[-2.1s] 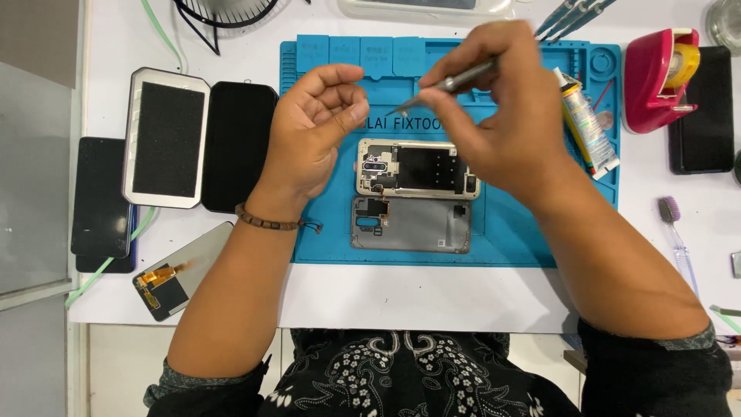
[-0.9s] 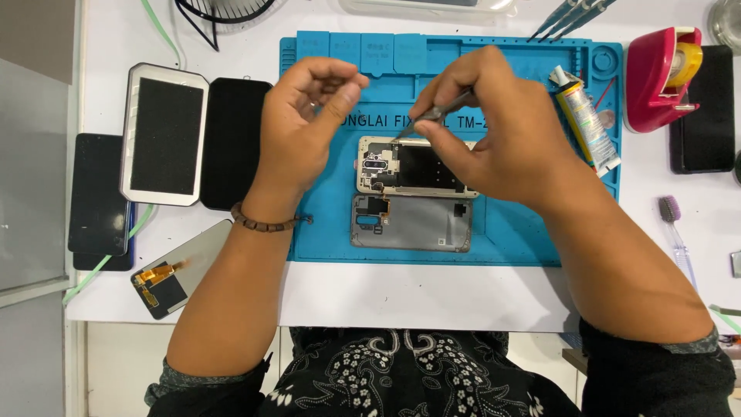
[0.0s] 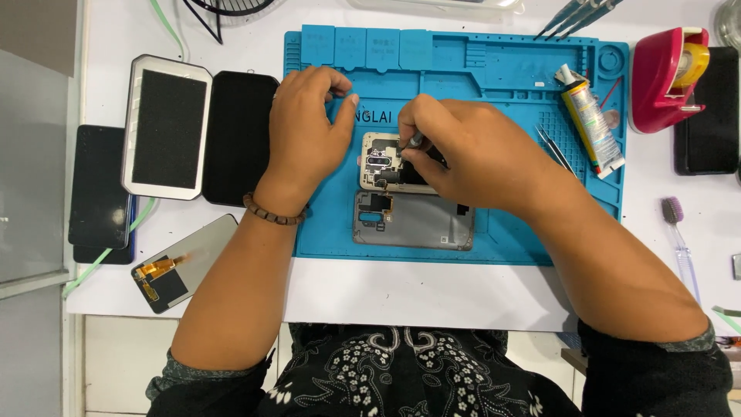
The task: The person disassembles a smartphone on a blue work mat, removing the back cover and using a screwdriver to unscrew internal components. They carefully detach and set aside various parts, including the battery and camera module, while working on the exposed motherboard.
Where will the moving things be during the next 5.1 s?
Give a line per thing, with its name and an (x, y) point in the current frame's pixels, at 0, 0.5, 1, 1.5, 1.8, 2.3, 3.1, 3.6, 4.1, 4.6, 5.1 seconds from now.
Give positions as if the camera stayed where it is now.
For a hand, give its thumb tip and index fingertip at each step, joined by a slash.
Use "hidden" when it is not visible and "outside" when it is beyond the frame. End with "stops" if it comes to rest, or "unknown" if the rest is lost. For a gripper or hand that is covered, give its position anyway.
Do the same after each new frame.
silver precision screwdriver: (417, 140) (413, 148) (409, 148) (408, 149) (408, 150) (405, 151) (404, 150) (402, 151) (427, 129) (473, 86) (453, 101)
left hand: (352, 96)/(349, 92) (356, 112)/(358, 104) (359, 109)/(357, 112) (356, 106)/(351, 112) (354, 101)/(353, 94) (356, 96)/(360, 79) (362, 100)/(364, 82) (359, 107)/(369, 85) (379, 107)/(370, 86) (376, 111)/(373, 87) (390, 117)/(381, 87)
right hand: (415, 156)/(411, 135) (414, 151)/(414, 140) (403, 149)/(416, 140) (399, 147)/(418, 142) (411, 154)/(411, 146) (399, 150)/(409, 145) (403, 152)/(408, 143) (399, 153)/(407, 143) (404, 148)/(417, 117) (442, 95)/(508, 65) (427, 114)/(475, 94)

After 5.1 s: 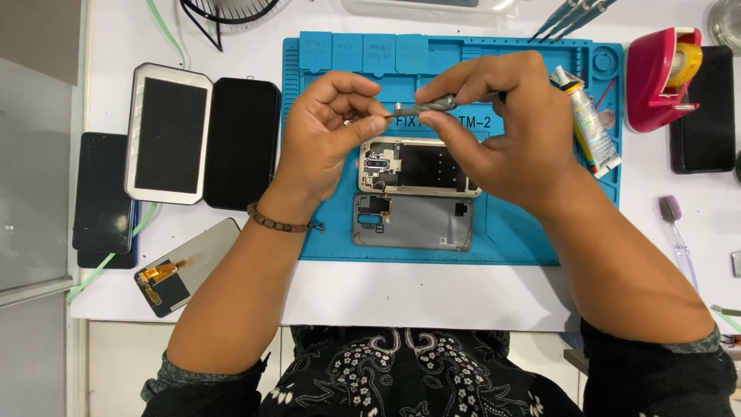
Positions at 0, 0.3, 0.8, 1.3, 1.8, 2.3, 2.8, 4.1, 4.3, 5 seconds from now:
silver precision screwdriver: (446, 103) (436, 134) (417, 164) (412, 172) (406, 175) (406, 174) (403, 176) (401, 176) stops
left hand: (385, 120)/(376, 91) (366, 98)/(368, 81) (356, 108)/(356, 102) (357, 111)/(356, 104) (354, 118)/(357, 108) (354, 114)/(361, 110) (352, 114)/(354, 113) (355, 106)/(369, 94) (360, 106)/(372, 96) (366, 113)/(379, 93)
right hand: (421, 117)/(466, 97) (425, 146)/(450, 118) (414, 176)/(411, 157) (406, 178)/(413, 165) (395, 169)/(414, 167) (391, 171)/(418, 168) (388, 185)/(405, 163) (404, 180)/(403, 164) (391, 172)/(407, 168) (397, 174)/(404, 168)

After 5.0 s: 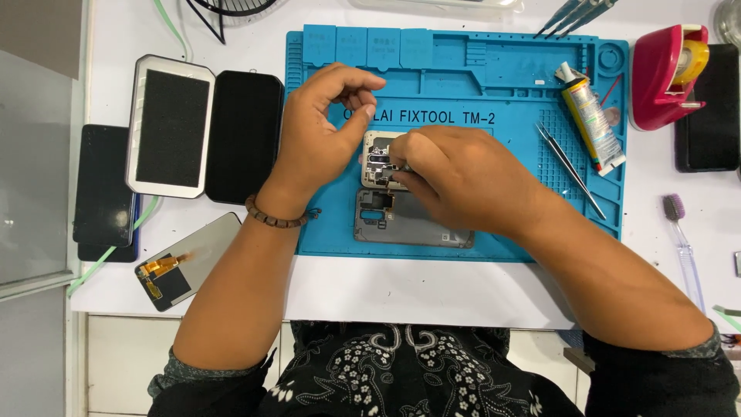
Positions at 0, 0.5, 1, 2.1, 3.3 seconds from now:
silver precision screwdriver: (402, 168) (400, 166) (485, 87) (398, 99) (379, 114)
left hand: (371, 106)/(384, 86) (386, 112)/(384, 86) (393, 118)/(387, 84) (376, 125)/(386, 91) (339, 100)/(360, 88)
right hand: (401, 169)/(408, 162) (395, 169)/(405, 158) (458, 92)/(515, 60) (395, 117)/(393, 85) (363, 127)/(373, 96)

